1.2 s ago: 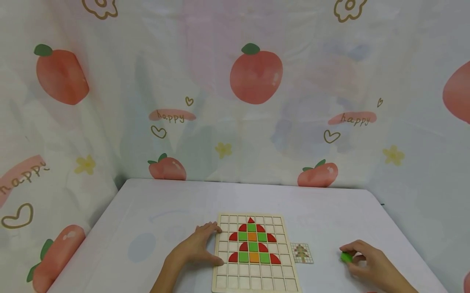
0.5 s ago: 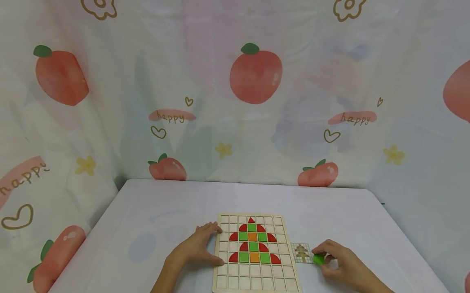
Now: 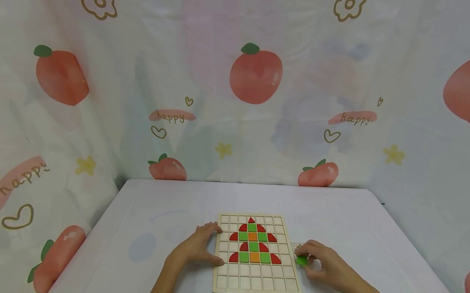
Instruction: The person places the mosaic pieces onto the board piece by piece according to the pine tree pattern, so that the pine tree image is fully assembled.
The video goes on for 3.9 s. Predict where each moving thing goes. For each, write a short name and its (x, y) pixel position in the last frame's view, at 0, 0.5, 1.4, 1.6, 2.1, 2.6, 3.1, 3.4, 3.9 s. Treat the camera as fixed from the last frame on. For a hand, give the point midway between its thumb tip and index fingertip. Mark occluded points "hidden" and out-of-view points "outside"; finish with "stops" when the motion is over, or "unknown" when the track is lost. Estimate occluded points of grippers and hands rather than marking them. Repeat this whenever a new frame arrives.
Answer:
green square mosaic tile: (301, 261) (281, 265) (256, 270) stops
right hand: (308, 262) (289, 266) (265, 276) (263, 276) (273, 275) (305, 273) (336, 275) (355, 279) outside

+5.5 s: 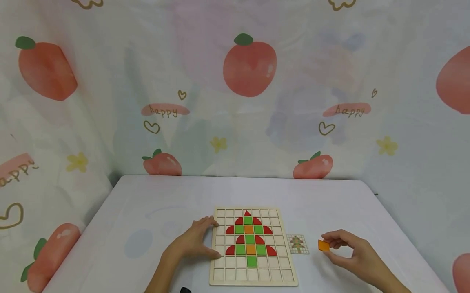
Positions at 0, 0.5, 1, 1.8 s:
orange square mosaic tile: (324, 246) (298, 245) (272, 257) hidden
right hand: (331, 245) (305, 244) (279, 258) unknown

